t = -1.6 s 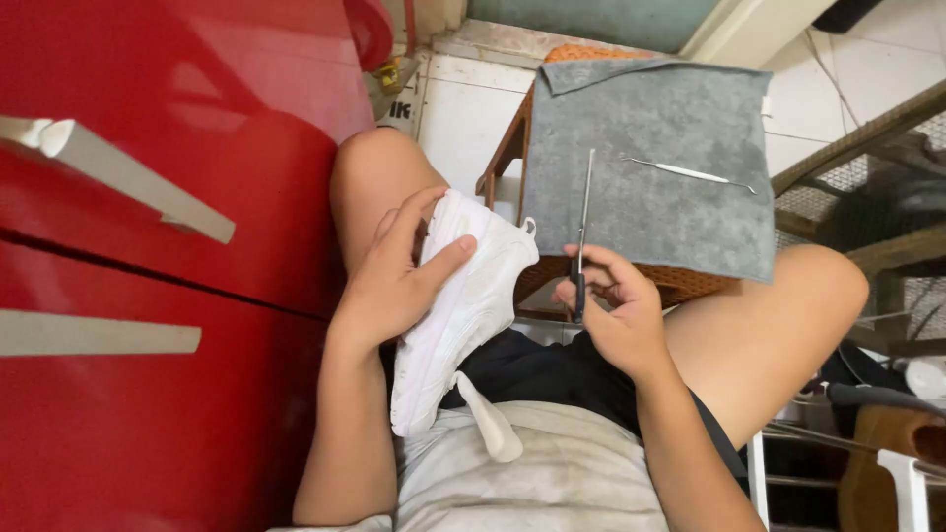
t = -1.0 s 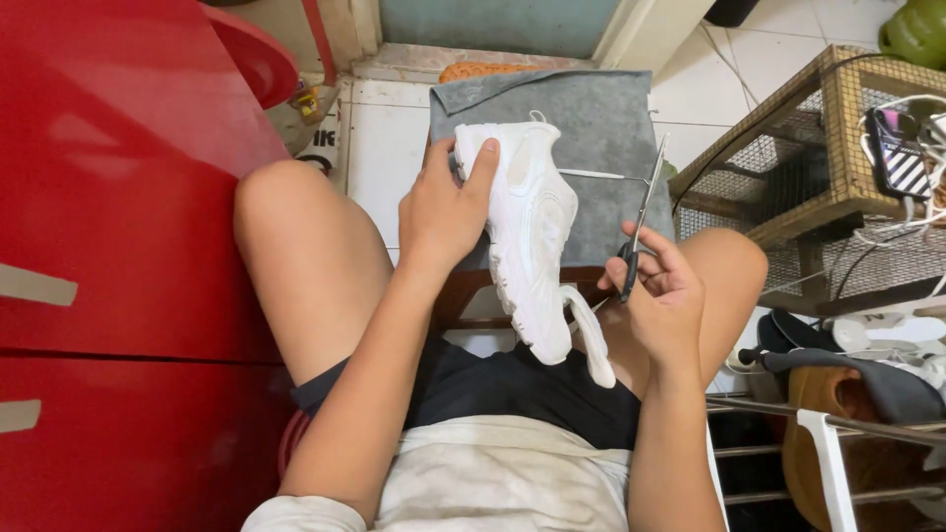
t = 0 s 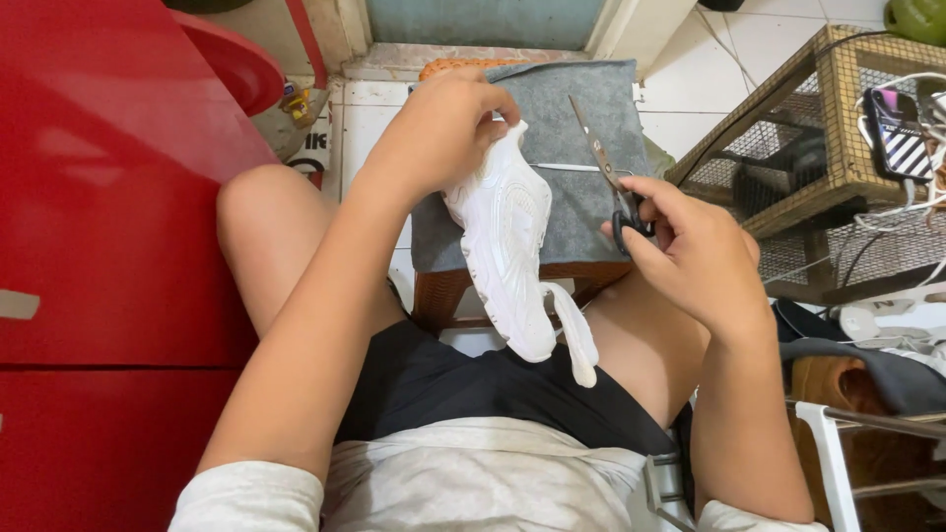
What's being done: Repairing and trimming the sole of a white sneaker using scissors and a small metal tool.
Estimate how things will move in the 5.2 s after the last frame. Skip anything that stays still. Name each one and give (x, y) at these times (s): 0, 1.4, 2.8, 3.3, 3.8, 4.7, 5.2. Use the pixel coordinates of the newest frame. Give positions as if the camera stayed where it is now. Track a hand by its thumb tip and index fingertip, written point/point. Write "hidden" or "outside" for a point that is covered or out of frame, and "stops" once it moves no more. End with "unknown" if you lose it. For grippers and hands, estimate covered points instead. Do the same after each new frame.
black-handled scissors: (610, 177) (571, 178) (562, 172) (558, 168) (593, 162) (580, 175) (568, 172)
left hand: (494, 125)/(512, 128) (494, 111)/(490, 126) (489, 115)/(493, 124) (491, 107)/(489, 115) (478, 63)/(456, 93) (502, 112)/(496, 120) (504, 112)/(487, 125)
right hand: (621, 231)/(618, 188) (600, 226)/(591, 176) (588, 206)/(573, 160) (586, 209)/(579, 159) (619, 211)/(612, 156) (611, 227)/(609, 172) (598, 220)/(593, 169)

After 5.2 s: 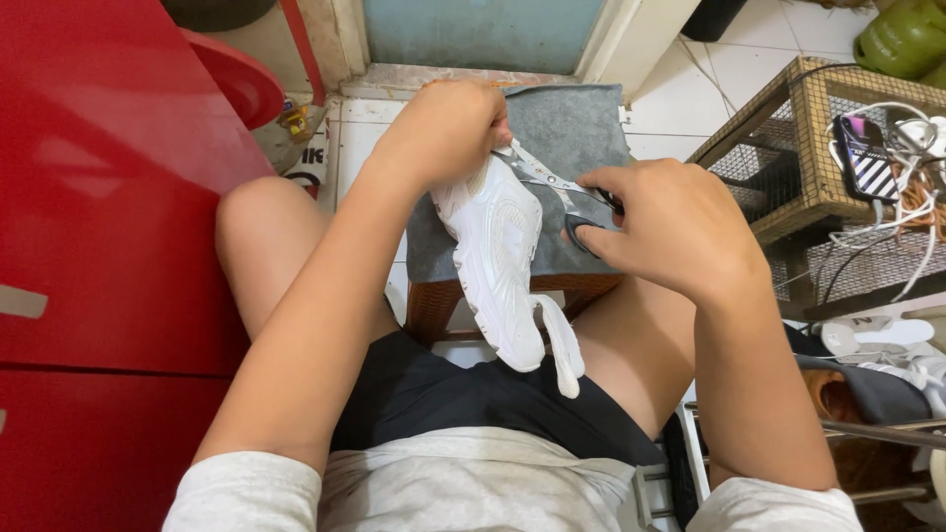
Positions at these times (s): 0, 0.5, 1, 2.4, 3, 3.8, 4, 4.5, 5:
white sneaker: (494, 248) (493, 250) (492, 245) (492, 245) (492, 245) (460, 268) (443, 272) (419, 279) (481, 237)
black-handled scissors: (560, 186) (548, 185) (609, 154) (633, 316) (672, 291) (659, 297) (648, 294) (638, 290) (615, 266)
left hand: (500, 130)/(483, 142) (507, 129)/(488, 140) (433, 68)/(405, 122) (641, 327)/(635, 326) (668, 316)/(659, 298) (476, 264)/(403, 185) (466, 263)/(377, 186) (447, 254)/(359, 184) (477, 201)/(402, 163)
right hand: (589, 231)/(584, 184) (572, 216)/(560, 178) (605, 200)/(618, 158) (657, 369)/(652, 339) (645, 319)/(678, 286) (637, 325)/(654, 295) (618, 323)/(642, 289) (611, 324)/(631, 290) (569, 297)/(598, 263)

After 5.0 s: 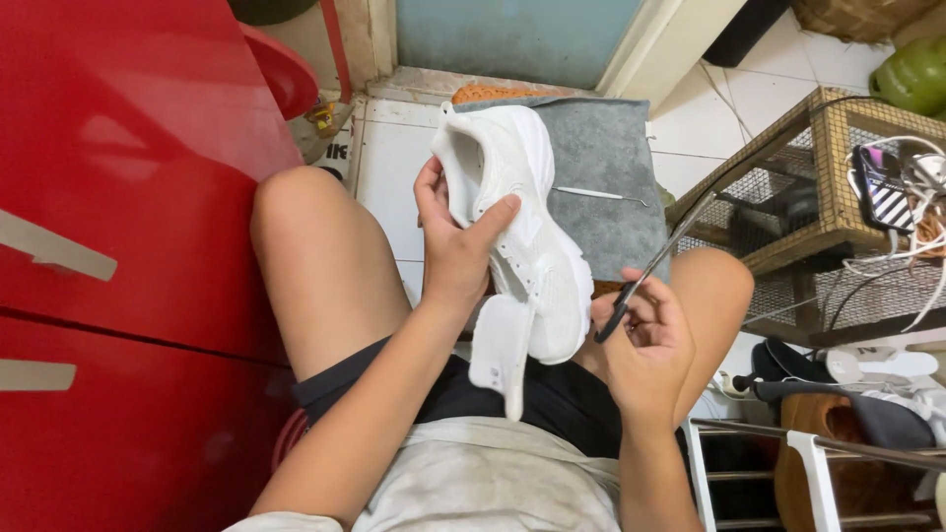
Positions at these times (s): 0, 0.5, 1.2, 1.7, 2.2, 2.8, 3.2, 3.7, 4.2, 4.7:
white sneaker: (517, 236) (544, 227) (558, 252) (559, 251) (555, 241) (549, 231) (548, 232) (548, 232) (547, 232) (550, 240)
black-handled scissors: (646, 273) (626, 264) (628, 271) (628, 269) (621, 251) (618, 229) (618, 229) (617, 229) (619, 232) (635, 248)
left hand: (518, 201)/(443, 160) (497, 194)/(501, 171) (607, 227)/(592, 202) (603, 207)/(587, 202) (578, 188)/(576, 198) (567, 172)/(568, 183) (569, 172)/(571, 183) (568, 173)/(571, 184) (567, 173)/(570, 185) (575, 185)/(577, 191)
right hand: (599, 300)/(629, 270) (585, 287)/(620, 259) (594, 289)/(618, 263) (595, 292)/(614, 267) (602, 277)/(629, 247) (612, 259)/(630, 230) (612, 258)/(625, 227) (618, 257)/(627, 228) (622, 257)/(627, 230) (616, 273)/(644, 250)

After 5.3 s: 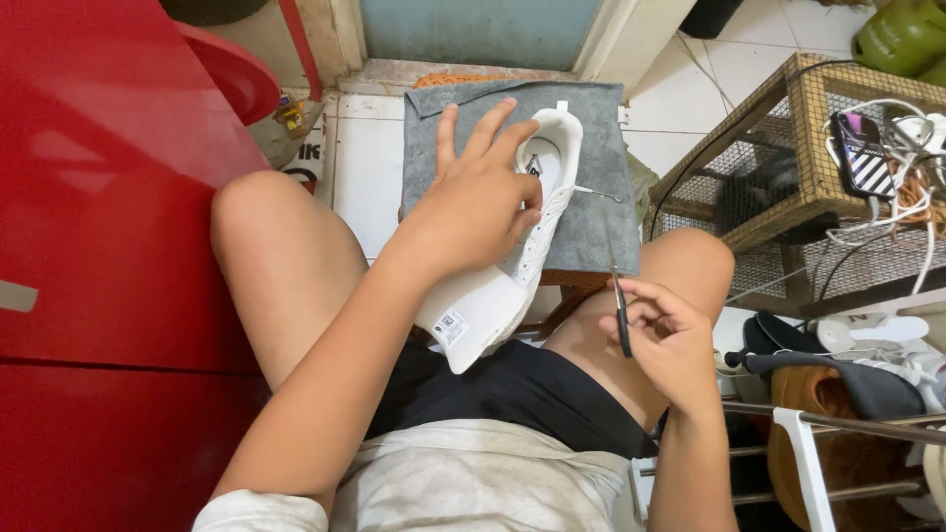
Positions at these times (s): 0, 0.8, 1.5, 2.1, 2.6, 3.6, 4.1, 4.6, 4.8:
black-handled scissors: (616, 288) (563, 291) (554, 293) (552, 283) (548, 271) (551, 268) (548, 271) (643, 271) (635, 265)
left hand: (530, 217)/(526, 217) (536, 201)/(518, 212) (532, 203)/(513, 216) (530, 202)/(515, 216) (526, 203)/(518, 218) (526, 210)/(517, 212) (524, 206)/(512, 208) (388, 183)/(353, 116) (468, 168)/(458, 203)
right hand: (597, 320)/(613, 283) (583, 326)/(551, 320) (569, 327)/(542, 321) (560, 304)/(532, 291) (552, 288)/(527, 275) (558, 286)/(523, 283) (544, 298)/(522, 287) (626, 286)/(619, 261) (612, 281)/(616, 258)

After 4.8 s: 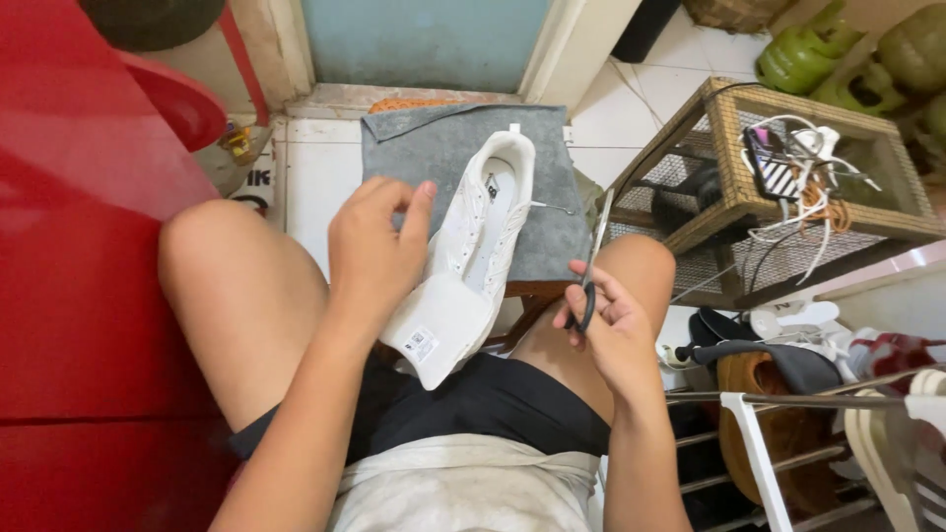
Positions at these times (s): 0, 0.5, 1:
white sneaker: (476, 248) (483, 245) (538, 307)
black-handled scissors: (590, 270) (576, 280) (650, 272)
left hand: (430, 188)/(422, 222) (524, 254)/(446, 168) (559, 301)/(538, 244)
right hand: (570, 287)/(572, 266) (550, 308)/(568, 271) (622, 293)/(638, 260)

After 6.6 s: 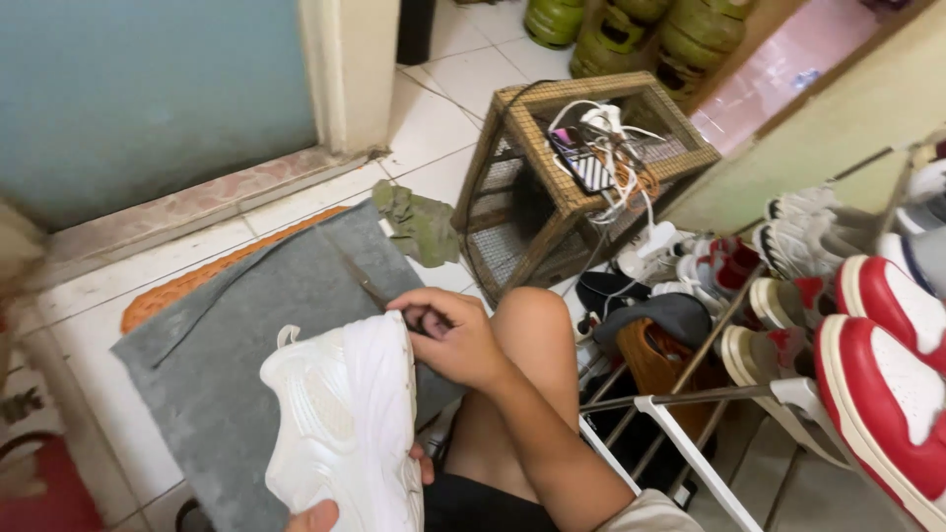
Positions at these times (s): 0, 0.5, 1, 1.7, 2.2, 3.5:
white sneaker: hidden (220, 530) outside outside outside outside
black-handled scissors: (381, 300) (368, 334) (335, 373) stops
thin metal pick tool: hidden (330, 370) (330, 370) (341, 338) (337, 357) outside
right hand: (393, 332)/(394, 306) (386, 354)/(379, 334) (371, 374)/(348, 368) (365, 316)/(357, 305) (362, 325)/(358, 315) outside

